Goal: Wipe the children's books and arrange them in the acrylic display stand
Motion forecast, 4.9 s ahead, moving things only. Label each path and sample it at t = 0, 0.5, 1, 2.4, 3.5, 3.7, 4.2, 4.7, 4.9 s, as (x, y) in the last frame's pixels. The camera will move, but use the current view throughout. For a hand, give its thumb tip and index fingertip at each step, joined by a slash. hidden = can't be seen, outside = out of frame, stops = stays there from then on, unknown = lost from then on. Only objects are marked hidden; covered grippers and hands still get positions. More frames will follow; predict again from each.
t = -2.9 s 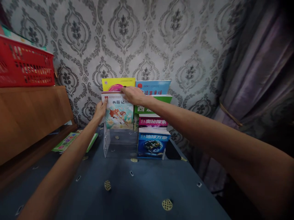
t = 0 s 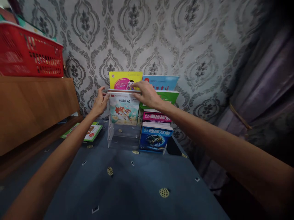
green hidden-picture puzzle book: (83, 131) (82, 132) (83, 135) (110, 177) (112, 177) (113, 174) (111, 176) (113, 181) (115, 189)
left hand: (108, 93)/(105, 88) (98, 140)/(95, 133) (92, 142)/(93, 137) (123, 175)/(125, 165) (98, 161)/(102, 157) (100, 160)/(101, 157) (100, 159)/(99, 157) (91, 176)/(88, 179) (100, 176)/(99, 174)

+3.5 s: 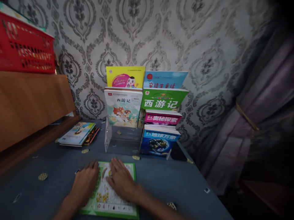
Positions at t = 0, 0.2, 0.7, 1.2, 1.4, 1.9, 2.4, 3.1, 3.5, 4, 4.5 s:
green hidden-picture puzzle book: (108, 188) (109, 185) (108, 187) (109, 194) (111, 204) (118, 214) (117, 214) (117, 209) (119, 201) (119, 197) (122, 197)
left hand: (93, 169)/(97, 163) (95, 167)/(96, 164) (95, 166)/(94, 163) (84, 189)/(80, 192) (94, 188)/(93, 184) (111, 187)/(117, 174) (111, 186)/(116, 175) (113, 186)/(118, 173) (125, 179)/(124, 175) (141, 182)/(136, 178) (140, 180)/(136, 176)
right hand: (106, 177)/(108, 162) (118, 177)/(118, 162) (128, 178)/(127, 165) (133, 196)/(133, 184) outside/(139, 216) (113, 189)/(111, 175) (116, 178)/(115, 166) (123, 209)/(118, 191) (147, 179)/(140, 172) (151, 169)/(144, 163) (153, 171)/(146, 163)

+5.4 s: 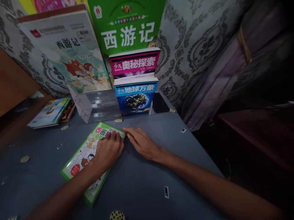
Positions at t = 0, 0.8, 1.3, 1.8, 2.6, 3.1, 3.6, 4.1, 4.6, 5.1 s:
green hidden-picture puzzle book: (94, 159) (99, 156) (102, 149) (100, 151) (101, 152) (101, 152) (104, 154) (96, 157) (88, 146) (99, 137)
left hand: (121, 139)/(119, 135) (97, 135)/(96, 135) (110, 184)/(114, 155) (111, 181)/(116, 161) (102, 158)/(106, 149) (87, 137)/(87, 130) (86, 139)/(90, 129) (78, 137)/(82, 127) (58, 128)/(74, 125) (90, 152)/(100, 139)
right hand: (128, 135)/(119, 130) (119, 137)/(114, 131) (116, 135)/(113, 128) (120, 158)/(112, 151) (113, 159)/(109, 149) (107, 139)/(110, 128) (109, 137)/(110, 126) (105, 139)/(106, 139) (100, 138)/(96, 134) (109, 148)/(107, 139)

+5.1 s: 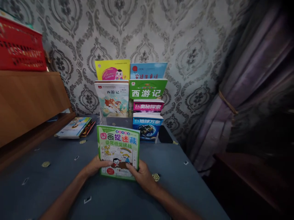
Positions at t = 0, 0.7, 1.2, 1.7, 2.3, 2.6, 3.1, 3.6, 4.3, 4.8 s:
green hidden-picture puzzle book: (119, 153) (120, 152) (120, 153) (116, 158) (116, 165) (114, 174) (110, 175) (107, 176) (109, 177) (110, 177)
left hand: (113, 163)/(117, 155) (115, 161)/(119, 151) (112, 156)/(116, 149) (108, 151)/(110, 148) (110, 146)/(114, 148) (111, 147)/(113, 149) (109, 146)/(112, 151) (111, 150)/(111, 149) (113, 154)/(118, 150) (113, 154)/(118, 150)
right hand: (126, 163)/(123, 156) (127, 161)/(124, 157) (127, 163)/(123, 158) (124, 166)/(120, 161) (131, 155)/(127, 154) (136, 150)/(135, 155) (134, 151)/(134, 157) (132, 161)/(133, 161) (131, 163)/(131, 160) (118, 184)/(112, 185)

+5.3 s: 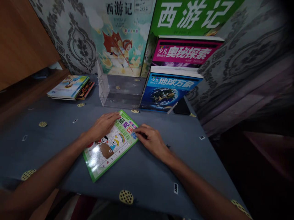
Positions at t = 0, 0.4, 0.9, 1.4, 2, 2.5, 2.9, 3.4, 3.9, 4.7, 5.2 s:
green hidden-picture puzzle book: (110, 144) (111, 143) (108, 142) (109, 139) (109, 138) (109, 138) (110, 142) (111, 150) (119, 158) (123, 144) (127, 124)
left hand: (116, 121)/(121, 117) (115, 121)/(121, 117) (120, 134)/(130, 130) (127, 153)/(130, 144) (124, 151)/(125, 142) (125, 152)/(125, 142) (113, 134)/(113, 125) (115, 124)/(112, 124) (120, 122)/(119, 126) (109, 107)/(114, 111) (101, 90)/(111, 94)
right hand: (136, 133)/(131, 133) (139, 130)/(135, 130) (139, 131)/(135, 131) (139, 131)/(135, 130) (140, 129)/(136, 130) (140, 130)/(135, 130) (138, 131)/(134, 130) (137, 132)/(135, 129) (137, 126)/(135, 128) (136, 132)/(133, 133) (147, 120)/(140, 118)

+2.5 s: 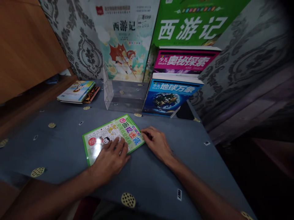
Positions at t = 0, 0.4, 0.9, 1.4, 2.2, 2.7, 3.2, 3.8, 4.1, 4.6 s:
green hidden-picture puzzle book: (112, 141) (113, 144) (115, 152) (122, 160) (126, 146) (130, 126) (126, 123) (127, 123) (135, 110) hidden
white Journey to the West book: (124, 42) (124, 42) (124, 42) (124, 42) (124, 42) (124, 42) (124, 42) (122, 44) (122, 45) (103, 32)
left hand: (128, 154)/(128, 145) (116, 136)/(116, 127) (119, 126)/(116, 127) (123, 125)/(122, 128) (114, 111)/(118, 114) (107, 95)/(116, 99) (97, 88)/(114, 102) (100, 22)/(95, 20) (103, 29)/(102, 26) (102, 31)/(102, 27)
right hand: (142, 134)/(138, 133) (141, 134)/(137, 133) (139, 135)/(138, 132) (140, 129)/(138, 132) (138, 135)/(136, 136) (149, 123)/(142, 121) (142, 123)/(134, 118) (146, 123)/(136, 119) (159, 110)/(150, 106) unknown

